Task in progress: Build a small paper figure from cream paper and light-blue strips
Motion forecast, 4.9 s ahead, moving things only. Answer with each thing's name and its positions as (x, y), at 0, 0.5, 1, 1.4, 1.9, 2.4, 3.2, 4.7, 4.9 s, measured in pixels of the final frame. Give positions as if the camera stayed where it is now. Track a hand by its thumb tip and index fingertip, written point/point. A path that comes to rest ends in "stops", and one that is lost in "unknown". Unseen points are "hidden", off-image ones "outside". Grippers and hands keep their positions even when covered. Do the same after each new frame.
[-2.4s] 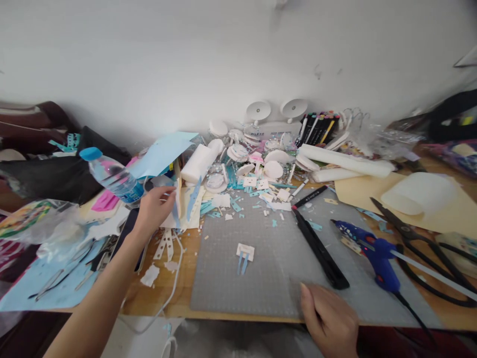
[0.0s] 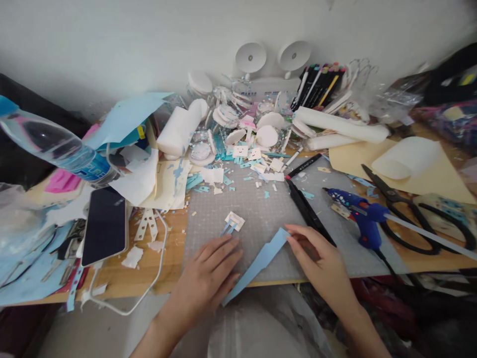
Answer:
long light-blue paper strip: (259, 263) (263, 252) (258, 262) (259, 262) (264, 265) (268, 267) (274, 255) (239, 245) (239, 245)
black utility knife: (309, 215) (309, 215) (309, 215) (322, 223) (334, 237) (340, 269) (377, 270) (302, 260) (300, 260)
cream paper figure with blue legs: (233, 223) (233, 223) (223, 206) stops
left hand: (235, 272)/(244, 255) (253, 274)/(266, 262) (246, 254)/(249, 224) (263, 287)/(268, 248) (275, 285)/(268, 247) (275, 295)/(272, 247) (288, 276)/(266, 243) (235, 287)/(242, 251) (234, 281)/(242, 251)

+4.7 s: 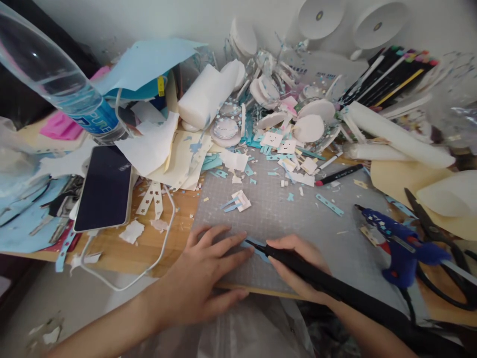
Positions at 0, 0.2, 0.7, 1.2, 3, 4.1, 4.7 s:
long light-blue paper strip: (262, 254) (262, 254) (262, 254) (262, 254) (262, 254) (272, 272) (259, 287)
black utility knife: (339, 291) (336, 291) (327, 291) (331, 292) (445, 334) (323, 245) (323, 245)
thin tapered light-blue paper sliver: hidden hidden hidden hidden hidden (241, 275) (188, 245)
left hand: (241, 292)/(255, 254) (242, 286)/(255, 254) (233, 286)/(250, 254) (225, 275)/(250, 252) (222, 277)/(243, 250) (233, 284)/(238, 284) (188, 246)/(191, 246)
right hand: (271, 255)/(267, 249) (270, 257)/(264, 250) (268, 260)/(257, 252) (272, 260)/(261, 258) (376, 288)/(372, 276) (295, 323)/(289, 290) (286, 293)/(275, 297)

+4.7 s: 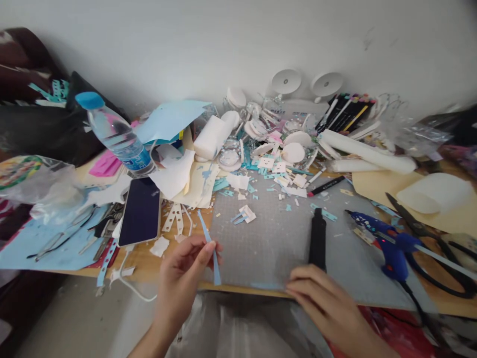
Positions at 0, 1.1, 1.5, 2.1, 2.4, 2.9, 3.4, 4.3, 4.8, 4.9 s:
long light-blue paper strip: (273, 286) (273, 190) stops
black utility knife: (318, 242) (320, 244) (405, 272) (388, 287) (344, 283) (325, 280) (323, 284) (327, 286) (348, 271) (351, 271)
thin tapered light-blue paper sliver: (211, 248) (269, 261) (267, 258) (268, 252) stops
left hand: (214, 244)/(215, 246) (260, 266)/(268, 252) (260, 268)/(272, 246) (266, 269)/(276, 236) (265, 282)/(277, 234) (266, 283)/(276, 235) (265, 264)/(275, 236) stops
right hand: (296, 286)/(287, 291) (336, 256)/(308, 245) (369, 264)/(372, 263) (337, 261)/(329, 249) (304, 270)/(298, 258) (295, 272)/(282, 262) (296, 276)/(278, 262) (299, 277)/(281, 263) (310, 271)/(302, 260) unknown

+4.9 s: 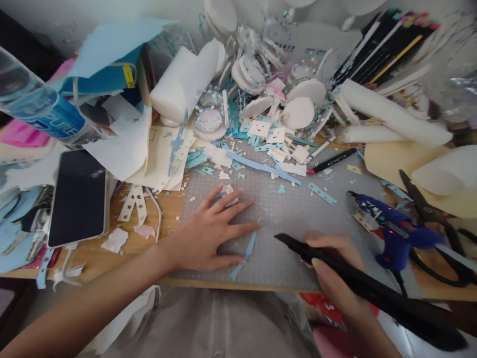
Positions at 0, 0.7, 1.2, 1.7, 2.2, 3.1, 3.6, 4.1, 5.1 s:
black utility knife: hidden hidden hidden hidden hidden (266, 290) (338, 333) hidden hidden
thin tapered light-blue paper sliver: (251, 243) (235, 248) (236, 252) (239, 252) (239, 252) (239, 252) (239, 252) (239, 252) (238, 247)
left hand: (245, 261)/(260, 228) (233, 243)/(245, 230) (236, 257)/(250, 242) (233, 262)/(252, 247) (230, 262)/(251, 245) (229, 261)/(250, 243) (229, 260)/(252, 236) (230, 256)/(234, 246) (221, 256)/(228, 252)

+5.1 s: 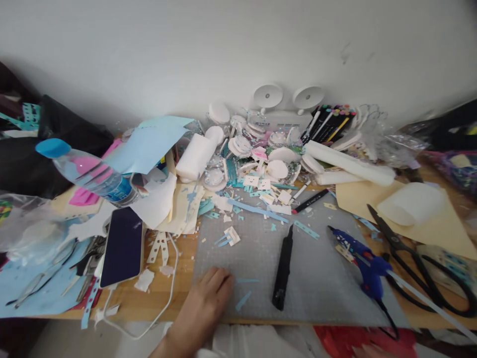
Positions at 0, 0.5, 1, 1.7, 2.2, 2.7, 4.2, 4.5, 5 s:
cream paper figure with blue legs: (230, 237) (230, 237) (230, 237) (230, 237) (230, 237) (230, 237) (228, 243) (233, 259) (235, 257)
thin tapered light-blue paper sliver: (244, 281) (238, 278) (241, 279) (240, 280) (241, 279) (239, 273) (199, 280) (208, 280) (234, 277)
left hand: (231, 289)/(237, 285) (224, 277)/(233, 274) (228, 283)/(235, 280) (231, 280)/(238, 278) (239, 286)/(244, 290) (236, 268)/(235, 287) (200, 278)/(200, 284) (205, 276)/(209, 280) (230, 274)/(236, 286)

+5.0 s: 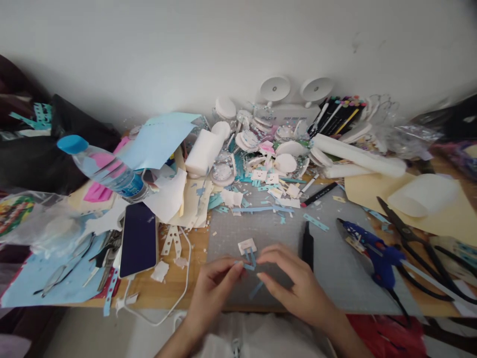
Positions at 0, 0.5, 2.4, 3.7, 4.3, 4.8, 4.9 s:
blue hot glue gun: (377, 252) (377, 252) (359, 278) (341, 287) (380, 250) (364, 246) (361, 245)
thin tapered light-blue paper sliver: (248, 266) (250, 267) (249, 258) (256, 273) (245, 263) (228, 253) (227, 251)
left hand: (245, 263)/(250, 275) (250, 266)/(253, 278) (244, 259)/(243, 264) (251, 273)/(249, 281) (238, 264)/(238, 270) (222, 255)/(222, 259) (221, 252)/(220, 257)
right hand: (263, 271)/(259, 267) (257, 271)/(258, 274) (324, 275)/(336, 276) (314, 280)/(321, 278) (355, 252)/(368, 262) unknown

